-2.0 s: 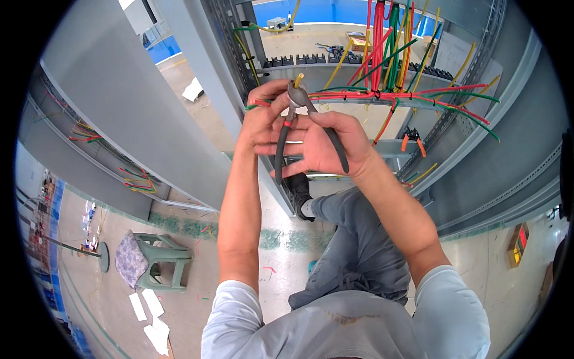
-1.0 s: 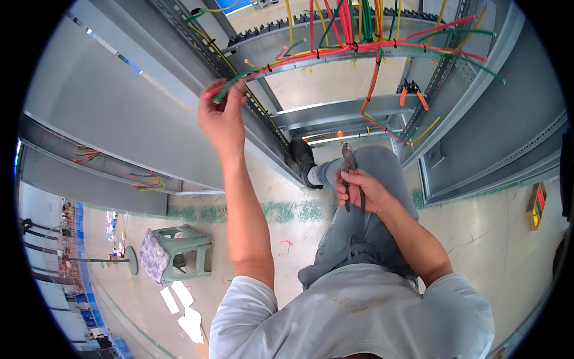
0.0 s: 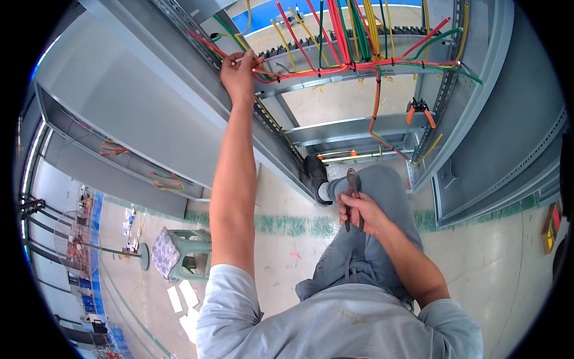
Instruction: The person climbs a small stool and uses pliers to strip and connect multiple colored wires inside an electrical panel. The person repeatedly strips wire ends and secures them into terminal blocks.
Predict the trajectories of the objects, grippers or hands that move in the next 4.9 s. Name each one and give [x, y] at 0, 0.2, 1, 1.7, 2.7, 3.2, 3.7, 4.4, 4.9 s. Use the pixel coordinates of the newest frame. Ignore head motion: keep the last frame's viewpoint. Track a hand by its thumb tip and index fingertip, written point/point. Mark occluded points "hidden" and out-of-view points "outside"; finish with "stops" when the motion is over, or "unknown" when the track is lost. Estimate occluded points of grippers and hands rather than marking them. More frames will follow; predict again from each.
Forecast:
black-handled cable cutters: [353, 193] [352, 194] [353, 194] [279, 112] [276, 34] [265, 26] [259, 35] [263, 42] [267, 36]
yellow wire: [247, 54] [252, 53] [254, 58] [252, 67] [263, 50] [262, 46] [258, 50] [259, 54] [266, 57]
red wire: [210, 44] [215, 106] stops
green wire: [230, 32] [201, 70] stops
left hand: [251, 50]/[247, 51] [249, 48]/[253, 54] [255, 35]/[259, 47] [245, 61]/[260, 54] [256, 48]/[266, 44] [256, 45]/[267, 45] [259, 59]/[252, 53] [261, 60]/[250, 51] [271, 69]/[273, 73]
right hand: [344, 196]/[339, 200] [343, 197]/[338, 201] [343, 196]/[339, 200] [273, 124]/[279, 121] [263, 36]/[266, 40] [265, 38]/[268, 36] [264, 41]/[265, 37] [263, 48]/[269, 51] [266, 44]/[269, 36]

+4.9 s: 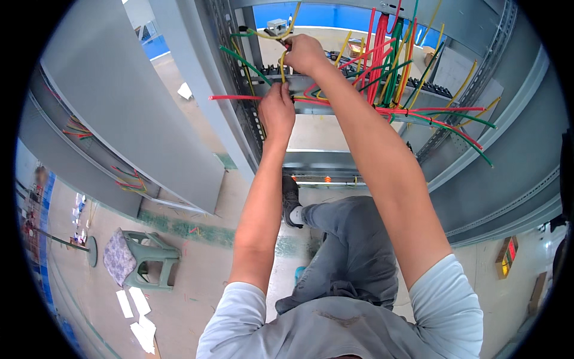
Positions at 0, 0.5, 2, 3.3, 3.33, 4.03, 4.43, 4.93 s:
black-handled cable cutters: [289, 47] [287, 46] [293, 52] [290, 48] [290, 47] [284, 51] [277, 52] [280, 49]
red wire: [236, 97] [236, 97] [274, 111] [290, 108] [291, 107] [288, 106] [247, 112] [240, 107]
green wire: [246, 64] [246, 64] [249, 115] [250, 118] [250, 111] [242, 122] [257, 110] [260, 106]
left hand: [286, 85]/[285, 89] [290, 86]/[285, 85] [311, 101]/[307, 94] [289, 91]/[282, 85] [290, 90]/[284, 84] [288, 90]/[288, 81] [285, 93]/[283, 84] [284, 92]/[278, 81]
right hand: [286, 55]/[290, 48] [283, 54]/[283, 53] [285, 60]/[289, 57] [285, 60]/[287, 58] [285, 60]/[287, 58] [285, 61]/[287, 59] [285, 64]/[286, 66] [280, 56]/[280, 63]

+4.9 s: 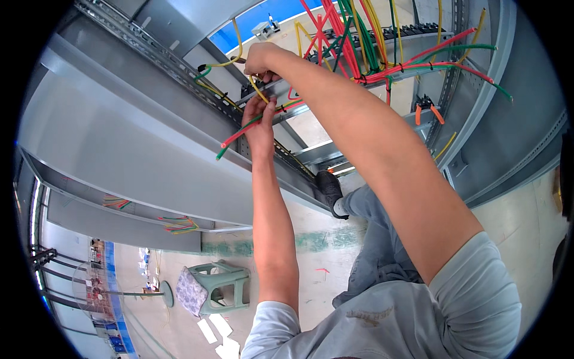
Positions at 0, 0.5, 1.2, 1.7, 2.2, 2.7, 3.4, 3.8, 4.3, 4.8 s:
black-handled cable cutters: [251, 63] [252, 68] [252, 60] [252, 55] [263, 67] [255, 78] [260, 89] [251, 81] [256, 74] [260, 73]
yellow wire: [257, 89] [257, 89] [257, 91] [256, 89] [258, 97] [255, 95] [264, 109] [260, 101] [263, 101] [265, 107]
red wire: [240, 133] [234, 118] [231, 124] [236, 128] [245, 146] [238, 126] hidden hidden hidden [230, 103]
green wire: [235, 139] [222, 125] [224, 134] [229, 136] [246, 140] [235, 130] [245, 123] [254, 138] [261, 133] [239, 93]
left hand: [273, 102]/[264, 93] [270, 100]/[262, 89] [268, 101]/[263, 92] [270, 103]/[267, 95] [267, 110]/[268, 102] [265, 106]/[265, 98] [259, 99]/[269, 102] [272, 109]/[271, 98] [275, 115]/[265, 98] [260, 104]/[262, 98]
right hand: [254, 70]/[258, 76] [254, 69]/[257, 77] [254, 69]/[256, 73] [248, 59]/[251, 58] [246, 81]/[261, 84] [247, 91]/[249, 86] [251, 93]/[249, 83] [246, 95]/[249, 86] [248, 93]/[250, 84] [251, 101]/[252, 91]

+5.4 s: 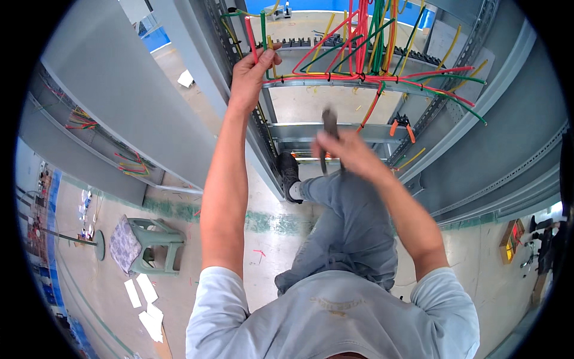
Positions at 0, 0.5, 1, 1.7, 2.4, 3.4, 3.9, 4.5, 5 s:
black-handled cable cutters: [331, 136] [310, 188] [289, 83] [307, 62] [305, 71] [305, 75] [302, 76] [302, 73] [306, 74]
red wire: [251, 40] [240, 40] [238, 41] [253, 53] [257, 62] [259, 68] [258, 64] [259, 62] [265, 64]
green wire: [264, 32] [253, 31] [256, 30] [270, 48] [279, 51] [281, 58] [278, 60] [278, 57] [282, 57]
left hand: [270, 51]/[278, 48] [267, 52]/[276, 51] [264, 57]/[272, 53] [274, 62]/[284, 63] [278, 73]/[283, 72] [280, 77]/[284, 74] [277, 76]/[286, 72] stops
right hand: [319, 136]/[317, 151] [307, 194]/[310, 201] [290, 91]/[270, 97] [317, 78]/[324, 43] [317, 85]/[324, 42] [316, 81]/[315, 42] [310, 80]/[309, 45] [311, 75]/[313, 53] [310, 80]/[329, 54]

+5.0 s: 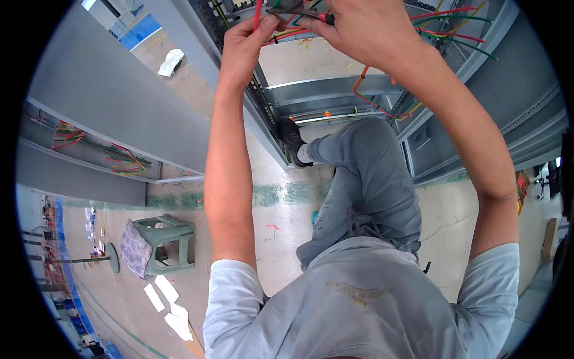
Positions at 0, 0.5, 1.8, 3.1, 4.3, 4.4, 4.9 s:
black-handled cable cutters: [309, 13] [312, 6] [269, 60] [275, 71] [266, 70] [263, 67] [350, 146]
red wire: [257, 14] [257, 18] [235, 33] [243, 53] [227, 48] [220, 43] [233, 47]
green wire: [276, 4] hidden hidden hidden hidden hidden [240, 37]
left hand: [273, 19]/[283, 24] [267, 14]/[279, 18] [254, 35]/[258, 27] [252, 47]/[260, 34] [244, 48]/[249, 36] [242, 43]/[246, 31] [245, 43]/[238, 35]
right hand: [315, 18]/outside [321, 3]/outside [269, 61]/[243, 76] [276, 73]/[251, 93] [258, 63]/[246, 90] [249, 64]/[244, 90] [342, 141]/[333, 155]

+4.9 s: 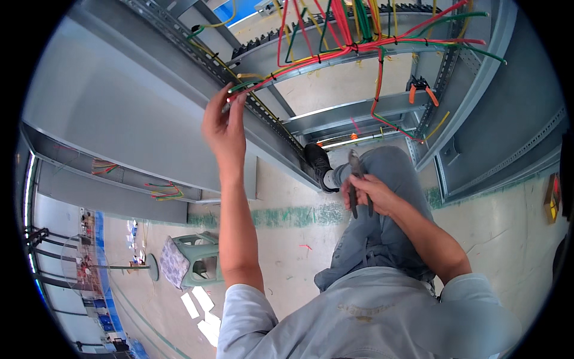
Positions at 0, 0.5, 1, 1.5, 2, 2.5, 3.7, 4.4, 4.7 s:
black-handled cable cutters: [359, 180] [358, 183] [359, 183] [347, 155] [275, 111] [243, 88] [244, 82] [360, 176] [357, 178]
yellow wire: [249, 76] [260, 38] [246, 60] [241, 71] [249, 65] hidden hidden [253, 64] [253, 64]
red wire: [237, 95] [215, 92] stops
green wire: [240, 86] [215, 78] [215, 78] [215, 78] [215, 78] [215, 78] [215, 78] [215, 78] hidden
left hand: [239, 98]/[233, 90] [266, 54]/[251, 41] [272, 48]/[271, 45] [271, 59]/[273, 54] [271, 54]/[266, 57] [262, 55]/[268, 47] [263, 51]/[269, 47] [262, 37]/[263, 38] [267, 52]/[255, 44]
right hand: [350, 175]/[343, 190] [355, 184]/[345, 196] [354, 183]/[345, 195] [341, 157]/[328, 168] [274, 109]/[253, 127] [239, 76]/[223, 101] [232, 82]/[225, 96] [354, 175]/[348, 186] [351, 175]/[344, 186]

